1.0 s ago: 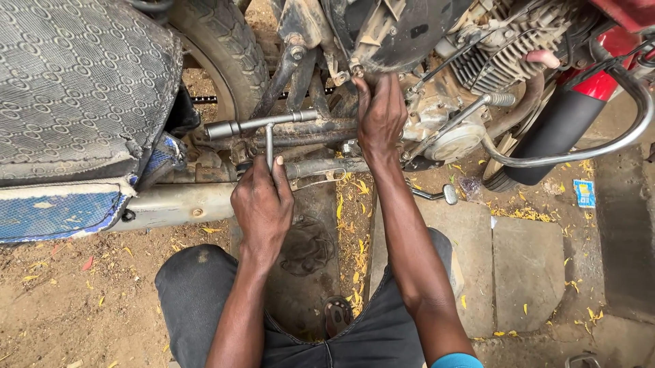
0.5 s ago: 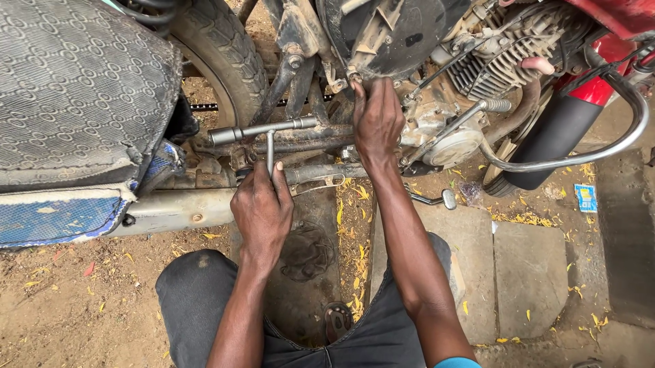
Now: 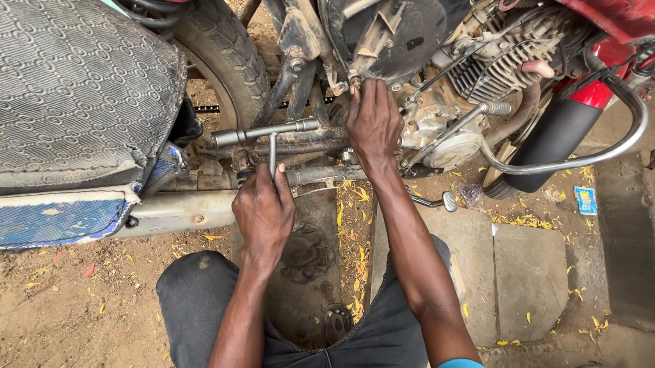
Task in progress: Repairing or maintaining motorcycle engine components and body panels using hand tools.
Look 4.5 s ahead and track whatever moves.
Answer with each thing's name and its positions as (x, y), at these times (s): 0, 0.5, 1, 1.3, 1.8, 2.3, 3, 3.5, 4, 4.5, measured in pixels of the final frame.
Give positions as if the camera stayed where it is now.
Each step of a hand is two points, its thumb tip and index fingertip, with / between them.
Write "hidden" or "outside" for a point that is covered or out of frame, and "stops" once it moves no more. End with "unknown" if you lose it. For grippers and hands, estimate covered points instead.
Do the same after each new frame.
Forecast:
T-handle socket wrench: (273, 136) (273, 138) (270, 136) (270, 138) (266, 136) (273, 138) (335, 165) (391, 167) (390, 157) (369, 141)
left hand: (278, 171)/(274, 175) (278, 171)/(275, 176) (276, 172)/(271, 173) (276, 172)/(274, 176) (272, 170)/(270, 172) (275, 172)/(270, 174) (307, 191)/(302, 185) (318, 191)/(316, 180) (317, 216)/(326, 209) (303, 155)/(292, 140)
right hand: (358, 90)/(365, 86) (353, 89)/(362, 93) (354, 87)/(364, 90) (353, 89)/(367, 91) (355, 87)/(359, 84) (350, 82)/(357, 82) (342, 170)/(344, 143) (402, 159)/(383, 158) (389, 155)/(383, 144) (360, 143)/(358, 125)

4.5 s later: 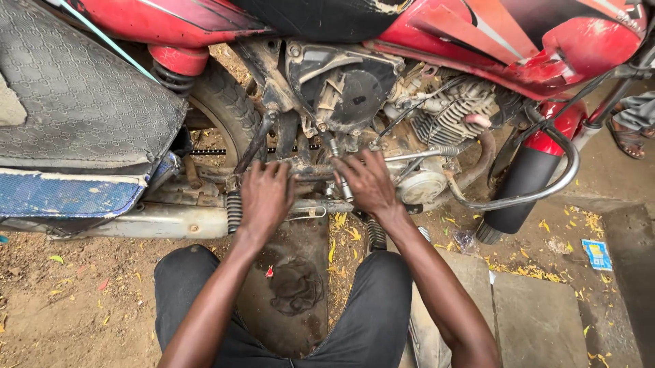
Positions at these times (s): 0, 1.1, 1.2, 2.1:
T-handle socket wrench: (346, 168) (333, 157) (335, 161) (342, 162)
left hand: (293, 178)/(286, 167) (271, 198)/(264, 191) (269, 199)/(263, 189) (270, 194)/(264, 195)
right hand: (339, 170)/(337, 155) (326, 149)/(322, 136) (325, 144)/(326, 130) (338, 164)/(342, 160)

